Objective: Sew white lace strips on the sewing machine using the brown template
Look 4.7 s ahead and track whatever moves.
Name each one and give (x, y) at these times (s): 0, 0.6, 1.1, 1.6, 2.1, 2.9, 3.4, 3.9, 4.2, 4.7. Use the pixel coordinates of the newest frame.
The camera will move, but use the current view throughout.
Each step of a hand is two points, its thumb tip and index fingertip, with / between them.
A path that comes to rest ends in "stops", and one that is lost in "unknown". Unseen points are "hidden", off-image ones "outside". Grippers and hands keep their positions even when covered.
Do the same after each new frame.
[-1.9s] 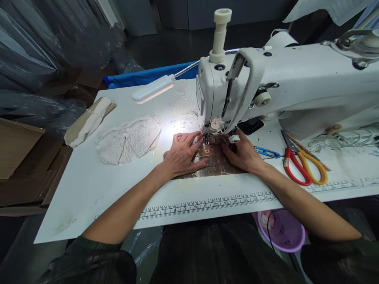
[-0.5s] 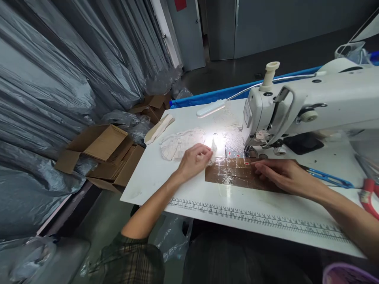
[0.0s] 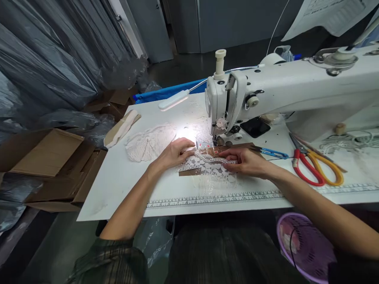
white lace piece: (210, 165) (225, 177) (225, 171) (222, 159) (204, 159) (201, 161) stops
left hand: (194, 151)/(195, 150) (210, 173)/(209, 165) (207, 172)/(204, 165) (209, 174)/(210, 165) (202, 160)/(196, 145) (196, 160)/(193, 148) stops
right hand: (221, 165)/(215, 157) (235, 169)/(236, 172) (238, 154)/(240, 158) (234, 153)/(241, 149) (212, 153)/(209, 150) (222, 151)/(214, 146) (218, 160)/(209, 156) (222, 164)/(211, 162) stops

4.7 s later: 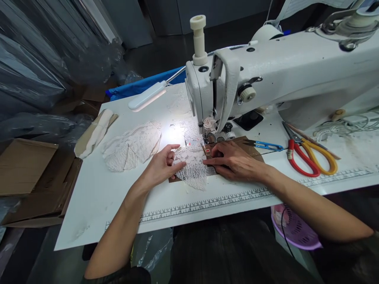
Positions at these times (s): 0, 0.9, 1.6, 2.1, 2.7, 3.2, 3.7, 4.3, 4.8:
white lace piece: (192, 165) (193, 165) (198, 172) (198, 172) (198, 172) (198, 170) (201, 170) (207, 171) (206, 168)
left hand: (187, 163)/(182, 148) (197, 150)/(191, 153) (205, 158)/(199, 143) (204, 157)/(198, 141) (205, 157)/(198, 141) (202, 154)/(199, 140) (201, 152)/(203, 151) (205, 166)/(209, 156) (207, 162)/(207, 149)
right hand: (214, 167)/(203, 166) (219, 150)/(209, 148) (203, 158)/(201, 144) (204, 155)/(203, 142) (202, 156)/(203, 141) (205, 154)/(204, 142) (219, 176)/(208, 175) (219, 177)/(208, 175) (220, 161)/(210, 161)

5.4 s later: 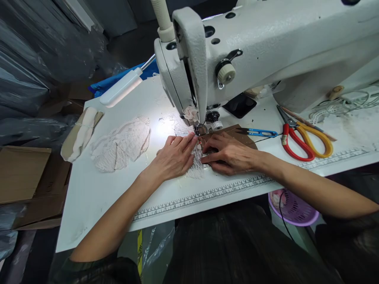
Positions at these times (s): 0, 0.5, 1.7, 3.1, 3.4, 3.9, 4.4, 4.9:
white lace piece: (197, 159) (197, 159) (194, 156) (197, 155) (198, 155) (198, 154) (197, 149) (192, 146)
left hand: (194, 157)/(196, 141) (198, 157)/(197, 141) (194, 151)/(197, 139) (197, 149)/(197, 139) (196, 148)/(198, 138) (195, 147)/(199, 145) (194, 144)/(195, 136) (187, 144)/(190, 136)
right hand: (211, 165)/(201, 167) (211, 157)/(200, 157) (207, 153)/(198, 150) (207, 151)/(198, 149) (208, 151)/(196, 148) (208, 148)/(196, 144) (206, 148)/(198, 143) (215, 142)/(204, 141)

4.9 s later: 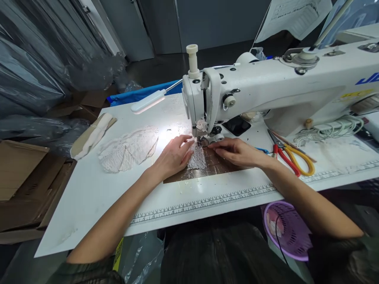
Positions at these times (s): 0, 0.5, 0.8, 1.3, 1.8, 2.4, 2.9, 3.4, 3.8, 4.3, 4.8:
white lace piece: (196, 155) (195, 154) (194, 152) (192, 150) (193, 149) (193, 152) (193, 152) (193, 150) (192, 151) (192, 148) (190, 142)
left hand: (192, 152)/(194, 146) (197, 165)/(196, 165) (197, 163)/(195, 166) (197, 161)/(198, 161) (196, 163)/(197, 164) (196, 165)/(198, 168) (197, 166)/(199, 169) (198, 165)/(199, 168) (197, 168)/(199, 169) (197, 172)/(199, 168) (196, 168)/(200, 161)
right hand: (216, 153)/(206, 152) (207, 171)/(201, 159) (205, 178)/(201, 164) (206, 161)/(204, 159) (208, 172)/(198, 170) (211, 152)/(201, 149) (212, 156)/(200, 155) (211, 155)/(200, 153) (211, 161)/(201, 161) (209, 161)/(200, 158) (209, 156)/(199, 151)

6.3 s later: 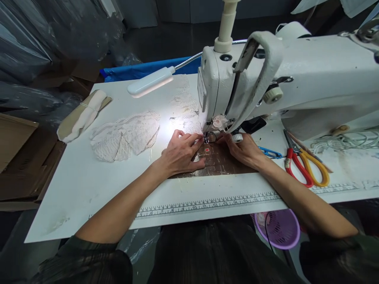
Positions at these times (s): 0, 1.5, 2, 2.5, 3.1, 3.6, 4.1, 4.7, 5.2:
white lace piece: hidden (138, 137) (172, 174) (182, 191) (204, 200) (208, 172) (206, 173) (215, 177) (208, 173)
left hand: (206, 159)/(204, 143) (141, 134)/(137, 143) (183, 188)/(176, 178) (209, 211)/(206, 212) (187, 178)/(181, 158) (126, 152)/(132, 150) (112, 152)/(121, 154) (206, 185)/(208, 181) (196, 167)/(194, 165)

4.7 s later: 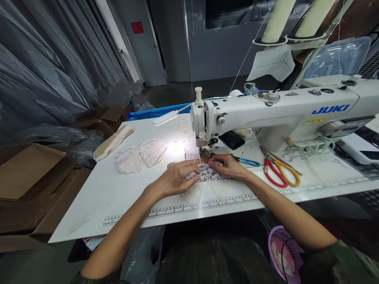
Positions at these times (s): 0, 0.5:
left hand: (200, 180)/(201, 179) (193, 172)/(192, 173)

